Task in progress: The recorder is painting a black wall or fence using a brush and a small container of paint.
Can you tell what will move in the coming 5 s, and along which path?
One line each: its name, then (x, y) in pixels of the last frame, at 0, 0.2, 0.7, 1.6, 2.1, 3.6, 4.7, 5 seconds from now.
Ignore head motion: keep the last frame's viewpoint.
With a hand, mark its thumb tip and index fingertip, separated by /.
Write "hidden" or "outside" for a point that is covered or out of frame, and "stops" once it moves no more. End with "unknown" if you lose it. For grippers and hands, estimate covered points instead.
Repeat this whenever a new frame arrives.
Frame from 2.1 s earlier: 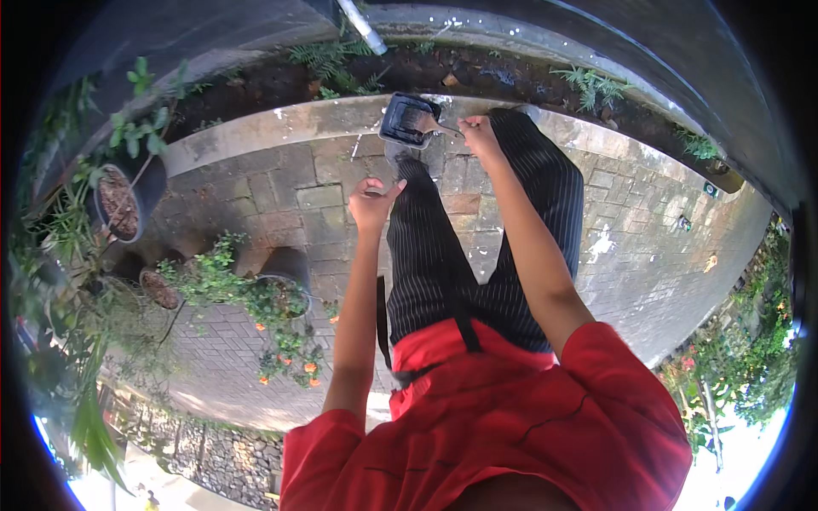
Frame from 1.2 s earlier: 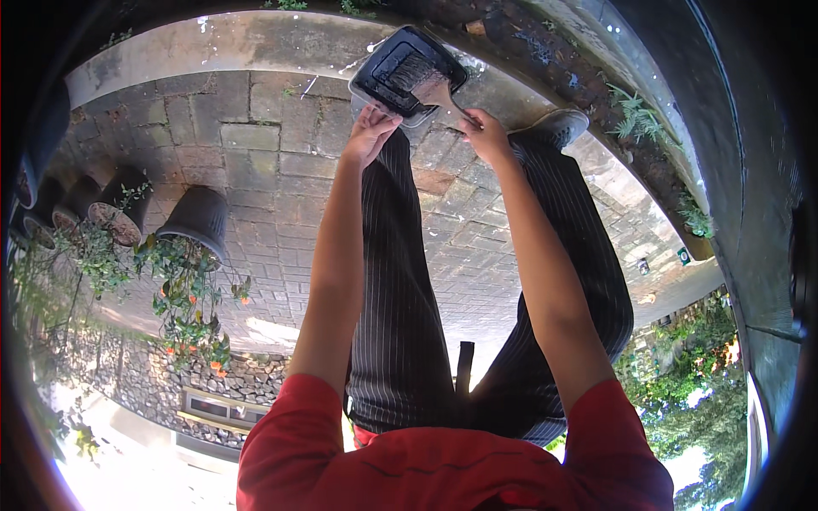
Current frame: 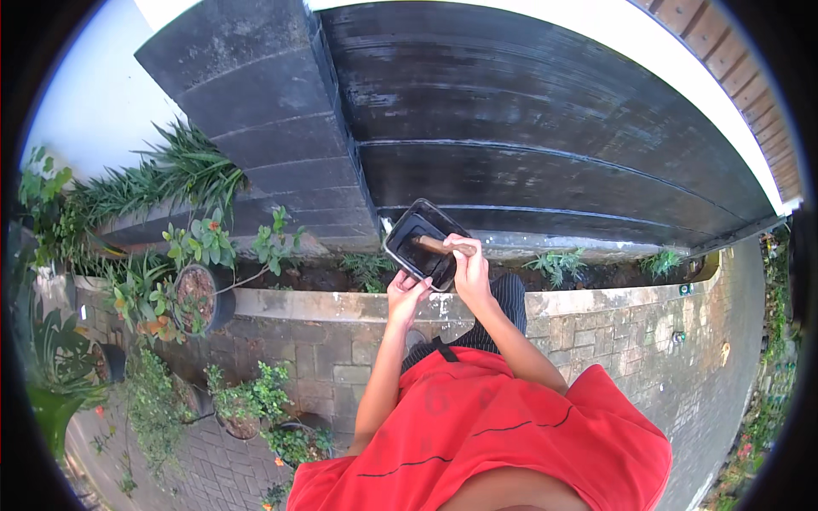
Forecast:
black square plastic paint container: (427, 245) (436, 239) (477, 244) (513, 234) (541, 234) (494, 245) (613, 243) (630, 240)
paintbrush with wooden handle: (441, 245) (462, 245) (508, 262) (605, 275) (643, 159) (626, 323) (671, 295) (690, 203)
left hand: (428, 279)/(419, 266) (431, 278)/(425, 264) (458, 284)/(451, 254) (503, 268)/(495, 247) (538, 269)/(528, 258) (490, 279)/(485, 269) (610, 272)/(605, 261) (630, 273)/(625, 263)
right hand: (459, 249)/(457, 243) (485, 247)/(483, 241) (528, 272)/(535, 268) (609, 295)/(609, 296) (648, 174)/(650, 167) (623, 329)/(616, 328) (672, 308)/(672, 305) (693, 218)/(691, 210)

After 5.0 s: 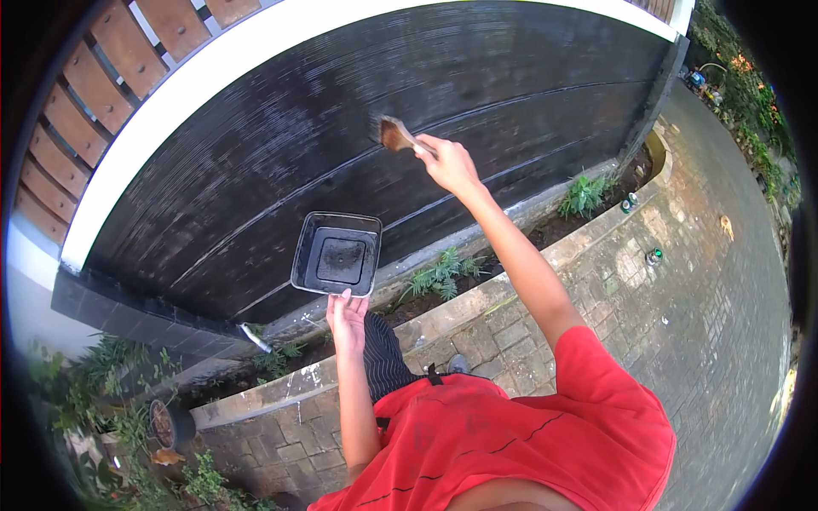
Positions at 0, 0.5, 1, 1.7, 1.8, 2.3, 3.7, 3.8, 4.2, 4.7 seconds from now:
black square plastic paint container: (337, 254) (299, 319) (288, 322) (269, 367) (260, 368) (225, 381) (232, 324) (236, 321) (248, 314) (239, 318)
paintbrush with wooden handle: (400, 137) (436, 79) (363, 85) (300, 129) (312, 130) (300, 132) (286, 127) (291, 118) (260, 135) (256, 151)
left hand: (344, 294)/(342, 284) (312, 352)/(313, 345) (311, 355)/(309, 350) (291, 389)/(288, 386) (285, 395)/(282, 391) (244, 402)/(244, 399) (242, 353)/(248, 346) (245, 351)/(250, 343) (260, 345)/(255, 334) (252, 351)/(251, 344)
right hand: (420, 149)/(418, 140) (445, 87)/(451, 89) (353, 106)/(374, 94) (314, 134)/(319, 127) (327, 150)/(334, 142) (302, 152)/(309, 130) (293, 144)/(297, 126) (297, 138)/(304, 119) (263, 158)/(271, 136) (268, 165)/(271, 149)

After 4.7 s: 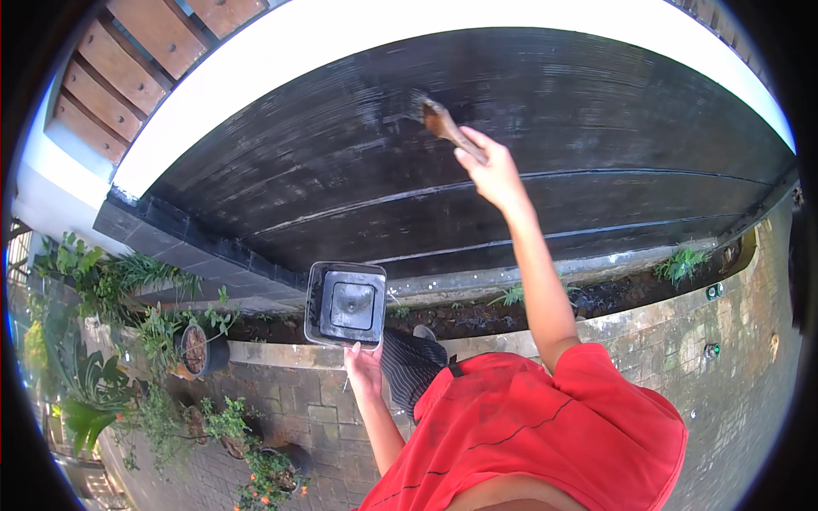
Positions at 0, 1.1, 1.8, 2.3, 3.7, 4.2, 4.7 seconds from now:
black square plastic paint container: (346, 304) (336, 312) (349, 322) (360, 320) (375, 320) (379, 287) (384, 282)
paintbrush with wooden handle: (445, 126) (440, 114) (337, 108) (411, 141) (461, 202) (395, 282) (402, 272)
left hand: (354, 348)/(351, 336) (343, 351)/(348, 344) (358, 361)/(363, 353) (367, 358)/(372, 352) (384, 361)/(377, 348) (397, 328)/(377, 312) (399, 326)/(378, 306)
right hand: (460, 153)/(464, 131) (461, 133)/(454, 121) (357, 118)/(350, 110) (436, 151)/(429, 142) (469, 217)/(466, 217) (417, 291)/(413, 275) (426, 284)/(423, 269)

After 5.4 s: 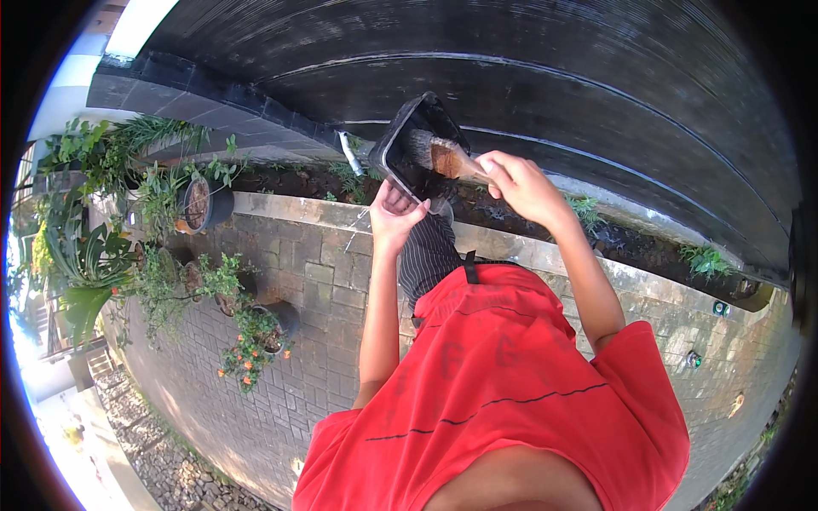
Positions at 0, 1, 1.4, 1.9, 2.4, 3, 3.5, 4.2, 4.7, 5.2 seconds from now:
black square plastic paint container: (419, 152) (435, 146) (435, 158) (406, 164) (395, 176) (396, 175) (375, 187) (352, 210) (349, 221) (370, 203)
paintbrush with wooden handle: (455, 162) (469, 164) (463, 172) (463, 146) (498, 43) (557, 63) (538, 47) (512, 34) (515, 57) (509, 28)
left hand: (426, 205)/(406, 174) (438, 202)/(421, 175) (436, 209)/(424, 191) (411, 214)/(397, 207) (390, 222)/(401, 218) (393, 221)/(402, 215) (377, 230)/(385, 223) (363, 252)/(367, 235) (360, 262)/(365, 246) (375, 246)/(381, 232)
right hand: (487, 164)/(482, 164) (492, 180)/(498, 174) (486, 196)/(491, 181) (485, 172)/(490, 165) (508, 70)/(516, 50) (554, 91)/(570, 67) (548, 75)/(554, 51) (517, 62)/(519, 41) (514, 88)/(518, 66) (524, 51)/(531, 35)

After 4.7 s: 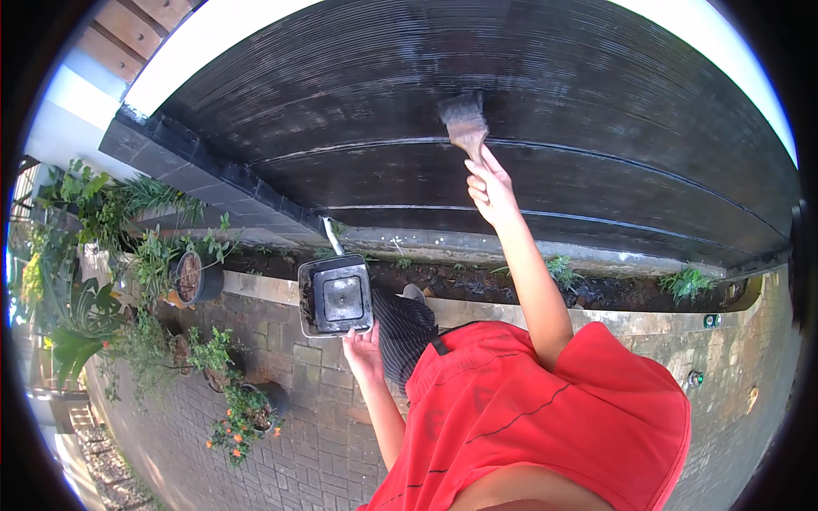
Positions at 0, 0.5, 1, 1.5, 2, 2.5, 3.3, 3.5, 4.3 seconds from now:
black square plastic paint container: (336, 296) (354, 279) (343, 278) (336, 291) (354, 278) (349, 281) (318, 310) (328, 302) (318, 320)
paintbrush with wooden handle: (470, 135) (464, 110) (521, 121) (388, 109) (484, 92) (453, 136) (458, 107) (472, 142) (381, 122)
left hand: (347, 333)/(351, 320) (360, 318)/(366, 306) (353, 317)/(357, 303) (347, 327)/(350, 313) (360, 315)/(367, 305) (353, 318)/(362, 311) (331, 344)/(333, 331) (337, 335)/(342, 326) (335, 351)/(337, 339)
right hand: (472, 163)/(474, 143) (477, 129)/(482, 113) (535, 143)/(541, 133) (405, 119)/(388, 133) (498, 106)/(491, 113) (469, 153)/(461, 166) (471, 119)/(466, 133) (480, 161)/(481, 169) (395, 134)/(405, 131)

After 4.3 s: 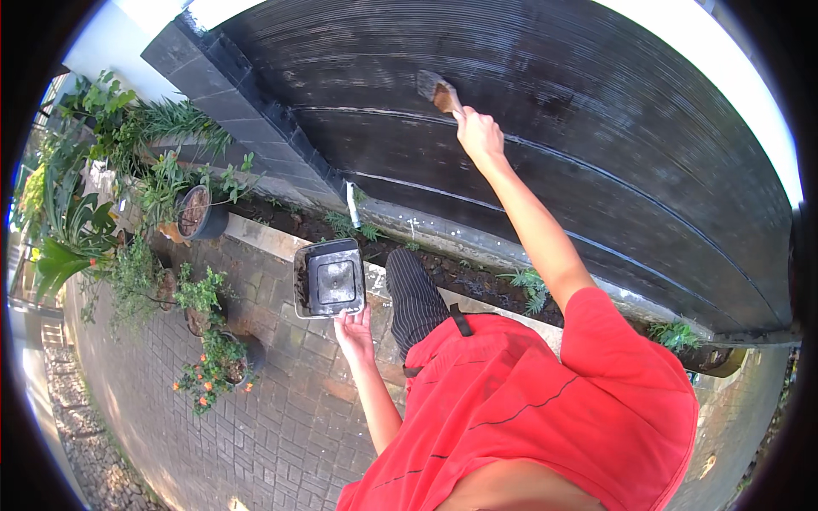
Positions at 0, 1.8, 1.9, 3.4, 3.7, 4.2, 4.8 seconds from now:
black square plastic paint container: (330, 278) (382, 213) (377, 212) (421, 153) (413, 174) (430, 195) (427, 200)
paintbrush with wooden handle: (447, 100) (510, 189) (508, 196) (471, 218) (480, 223) (468, 215) (469, 202)
left hand: (339, 315)/(344, 303) (399, 264)/(368, 242) (399, 264)/(366, 241) (398, 211)/(379, 160) (398, 227)/(378, 183) (418, 247)/(402, 206) (429, 252)/(406, 214)
right hand: (459, 115)/(467, 115) (525, 225)/(522, 203) (525, 229)/(522, 209) (483, 238)/(474, 231) (500, 247)/(491, 241) (487, 229)/(484, 217) (490, 222)/(486, 205)

